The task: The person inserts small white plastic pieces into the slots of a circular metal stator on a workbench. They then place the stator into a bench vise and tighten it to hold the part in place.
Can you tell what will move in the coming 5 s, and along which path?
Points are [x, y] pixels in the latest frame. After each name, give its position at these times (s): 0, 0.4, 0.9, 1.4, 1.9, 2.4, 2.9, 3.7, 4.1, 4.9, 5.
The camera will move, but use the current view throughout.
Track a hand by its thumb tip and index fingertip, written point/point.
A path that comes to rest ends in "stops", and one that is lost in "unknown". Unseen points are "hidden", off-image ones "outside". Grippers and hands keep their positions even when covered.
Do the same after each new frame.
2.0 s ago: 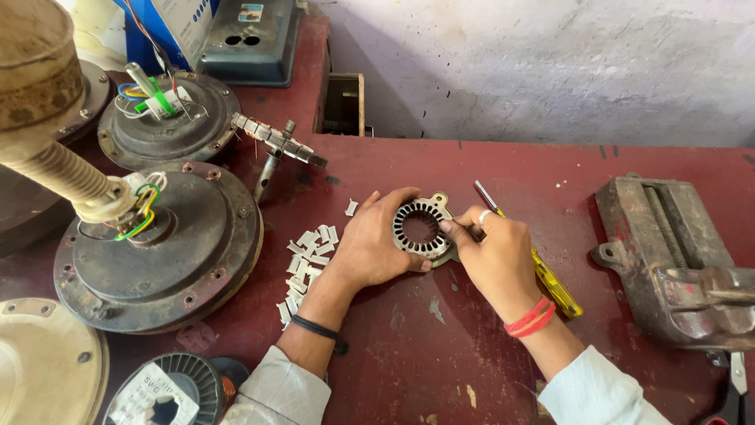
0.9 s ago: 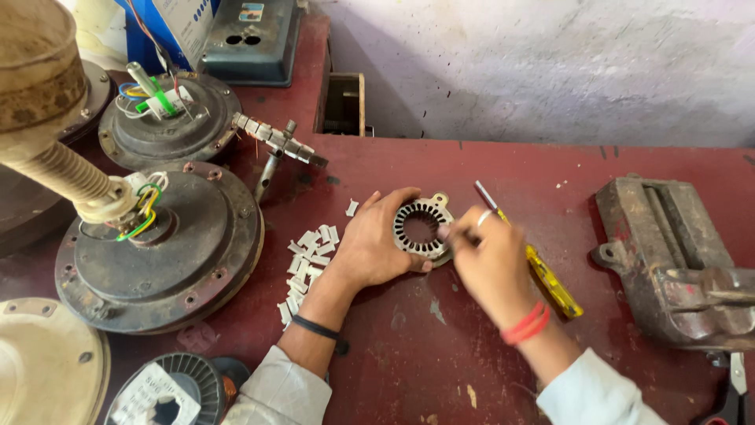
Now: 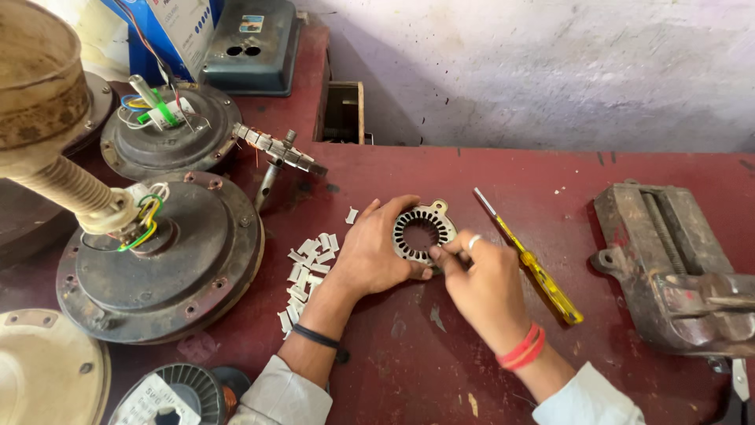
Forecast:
small dark scraping tool: [458, 257] [472, 234] [471, 233] [467, 236] [465, 240] [463, 240] [472, 236] [459, 251] [462, 232] [460, 247] [473, 240]
right hand: [440, 240]/[451, 244] [446, 231]/[451, 238] [447, 236]/[453, 243] [443, 237]/[446, 239] [440, 236]/[445, 239] [443, 230]/[443, 233] [449, 229]/[453, 226] [434, 230]/[437, 230] [441, 227]/[442, 228] [438, 237]/[443, 236] [445, 225]/[448, 222]

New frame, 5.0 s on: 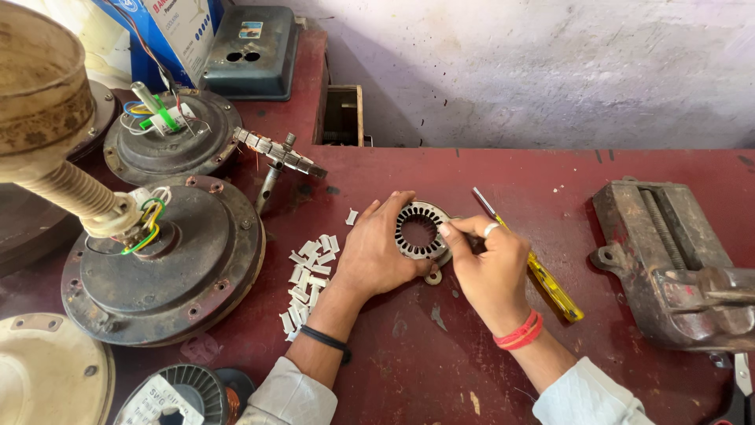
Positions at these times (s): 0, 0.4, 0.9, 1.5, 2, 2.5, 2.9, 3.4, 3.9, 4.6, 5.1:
round slotted metal stator: [420, 231] [420, 235] [421, 234] [419, 235] [420, 237] [424, 231] [422, 232] [422, 266] [426, 294] [427, 314] [420, 266]
small dark scraping tool: [472, 242] [459, 254] [453, 258] [469, 238] [467, 240] [481, 233] [477, 229] [474, 249] [482, 308] [477, 324] [474, 274]
left hand: [430, 267]/[408, 195] [429, 266]/[409, 194] [428, 264]/[409, 194] [431, 273]/[412, 197] [429, 277]/[411, 198] [433, 266]/[414, 191] [433, 262]/[412, 196] [428, 303]/[416, 207] [412, 331]/[405, 230] [455, 362]/[411, 246] [452, 311]/[402, 209]
right hand: [444, 227]/[448, 225] [437, 234]/[441, 232] [433, 244]/[436, 241] [447, 232]/[453, 233] [444, 229]/[449, 233] [454, 219]/[461, 216] [454, 215]/[461, 217] [453, 238]/[458, 229] [459, 299]/[463, 288] [447, 311]/[456, 306] [444, 264]/[449, 262]

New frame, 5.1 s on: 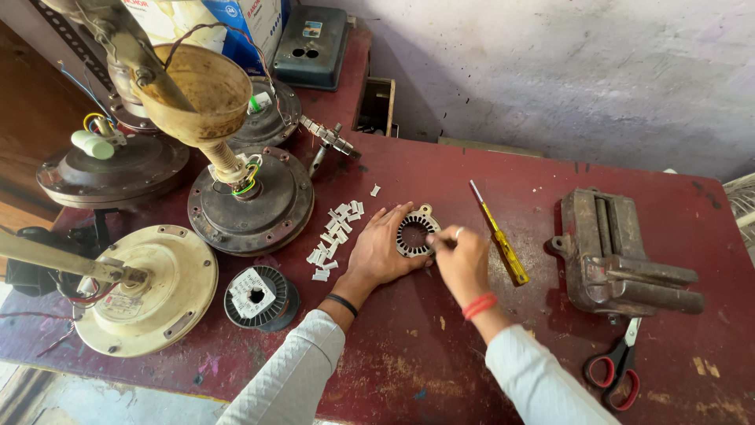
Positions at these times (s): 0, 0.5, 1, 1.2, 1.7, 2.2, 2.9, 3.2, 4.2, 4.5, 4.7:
small dark scraping tool: [446, 243] [448, 234] [445, 242] [443, 243] [443, 240] [442, 239] [443, 247] [454, 239] [456, 255] [473, 252] [461, 258]
right hand: [430, 236]/[433, 235] [431, 232]/[436, 233] [427, 233]/[431, 235] [432, 235]/[436, 238] [428, 236]/[434, 237] [427, 240]/[432, 240] [424, 243]/[429, 242] [435, 239]/[439, 240] [439, 251]/[442, 251] [457, 245]/[465, 235] [446, 251]/[451, 243]

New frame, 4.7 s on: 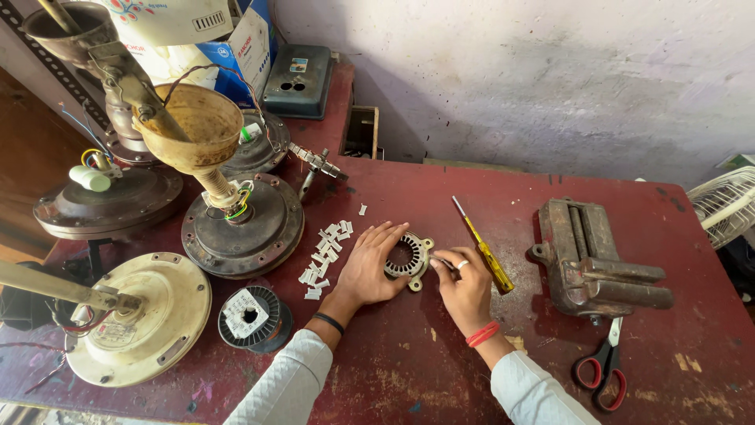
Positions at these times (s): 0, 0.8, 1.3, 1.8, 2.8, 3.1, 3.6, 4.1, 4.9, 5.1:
small dark scraping tool: [448, 267] [425, 265] [433, 260] [428, 260] [430, 256] [427, 242] [428, 253] [432, 249] stops
right hand: [433, 261]/[438, 253] [410, 258]/[419, 253] [418, 262]/[423, 244] [412, 252]/[417, 248] [416, 248]/[420, 249] [414, 236]/[419, 238] [415, 247]/[420, 248] [419, 245]/[424, 244] [416, 239]/[424, 246] [415, 243]/[425, 251]

